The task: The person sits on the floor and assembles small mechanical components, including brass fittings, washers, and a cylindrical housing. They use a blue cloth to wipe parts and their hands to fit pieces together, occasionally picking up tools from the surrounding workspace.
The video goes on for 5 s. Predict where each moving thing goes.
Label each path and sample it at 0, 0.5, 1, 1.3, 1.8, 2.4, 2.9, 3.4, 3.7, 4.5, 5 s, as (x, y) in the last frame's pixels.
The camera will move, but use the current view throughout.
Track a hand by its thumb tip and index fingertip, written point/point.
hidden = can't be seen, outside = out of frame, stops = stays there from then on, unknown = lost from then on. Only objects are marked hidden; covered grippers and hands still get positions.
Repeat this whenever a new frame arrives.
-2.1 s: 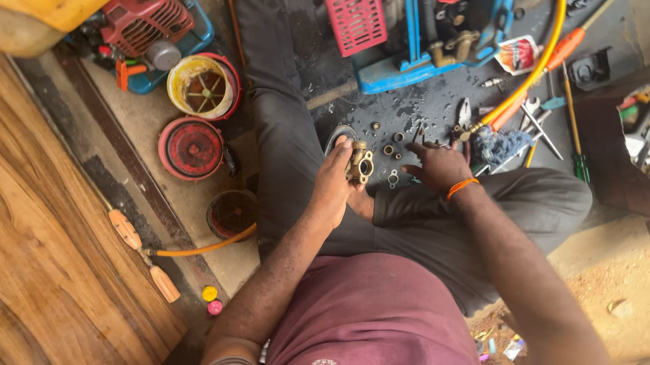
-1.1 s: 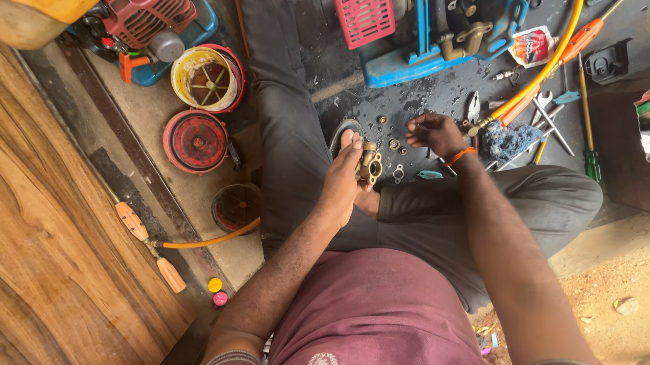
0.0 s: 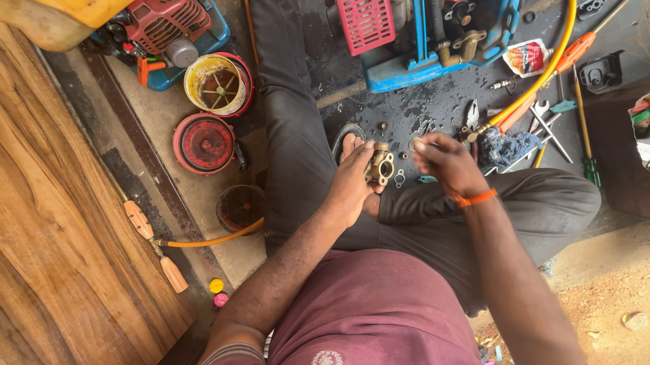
brass pump housing: (381, 165) (393, 166) (397, 168) (402, 172) (397, 164) (411, 167) (426, 166) (426, 163) (430, 171) (401, 164) (371, 164)
short brass bushing: (416, 145) (414, 176) (402, 184) (401, 178) (399, 169) hidden hidden hidden hidden hidden hidden
round metal ring washer: hidden hidden hidden hidden (444, 174) (421, 177) hidden hidden hidden hidden hidden
left hand: (368, 145)/(383, 148) (380, 145)/(397, 150) (387, 148)/(404, 158) (393, 152)/(409, 163) (385, 147)/(401, 152) (398, 147)/(410, 151) (437, 179)/(433, 156) (431, 165)/(430, 132) (435, 174)/(442, 146) (399, 152)/(407, 150) (367, 148)/(375, 155)
right hand: (421, 147)/(421, 147) (419, 187)/(420, 179) (403, 189)/(408, 181) (414, 191)/(419, 185) (453, 179)/(440, 173) (425, 180)/(429, 174) (439, 183)/(446, 179) (442, 179)/(427, 164) (441, 181)/(426, 162) (419, 165)/(411, 161) (398, 188)/(405, 180)

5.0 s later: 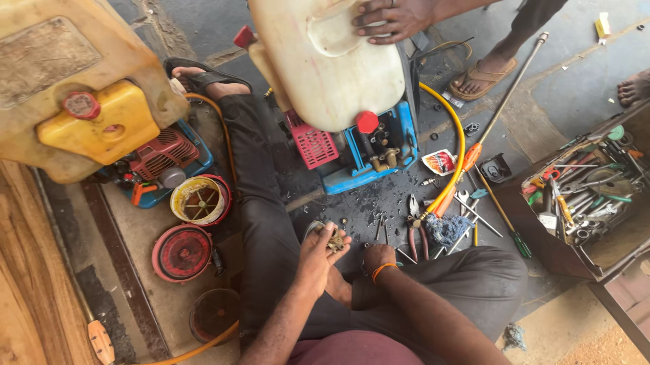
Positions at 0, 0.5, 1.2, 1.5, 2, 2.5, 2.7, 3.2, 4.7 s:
brass pump housing: (334, 239) (339, 243) (345, 252) (347, 249) (355, 245) (372, 235) (369, 223) (371, 226) hidden
oval flange gasket: hidden hidden hidden hidden (389, 236) (377, 230) (377, 226) (379, 230) hidden
left hand: (328, 226)/(336, 232) (334, 229)/(340, 234) (340, 236)/(350, 241) (344, 237)/(351, 243) (346, 228)/(353, 226) (366, 220)/(372, 221) (370, 217)/(376, 216) (374, 220)/(377, 218) (363, 223)/(369, 226)
right hand: (366, 266)/(372, 257) (365, 264)/(366, 253) (359, 266)/(363, 259) (359, 264)/(359, 259) (396, 232)/(389, 223) (385, 228)/(384, 222) (383, 222)/(383, 217) (390, 232)/(383, 211) (379, 246)/(379, 222)

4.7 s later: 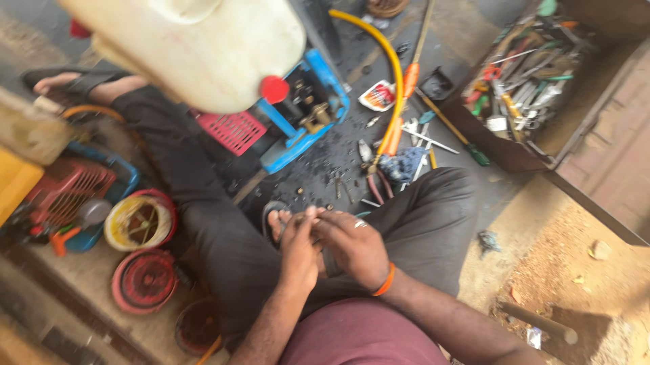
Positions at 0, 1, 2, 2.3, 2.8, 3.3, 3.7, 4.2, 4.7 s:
brass pump housing: hidden (319, 221) (327, 298) (326, 289) (279, 252) (285, 239) (285, 245) (303, 238) (310, 242)
left hand: (310, 214)/(317, 214) (294, 219)/(295, 211) (327, 262)/(352, 275) (328, 266)/(346, 272) (269, 234)/(282, 236) (276, 223)/(275, 225) (275, 227)/(283, 231) (286, 221)/(301, 226) (297, 223)/(310, 225)
right hand: (325, 240)/(317, 217) (320, 245)/(322, 210) (342, 315)/(327, 275) (338, 275)/(326, 248) (302, 200)/(299, 189) (322, 214)/(322, 204) (316, 204)/(315, 203) (318, 235)/(312, 221) (314, 267)/(316, 234)

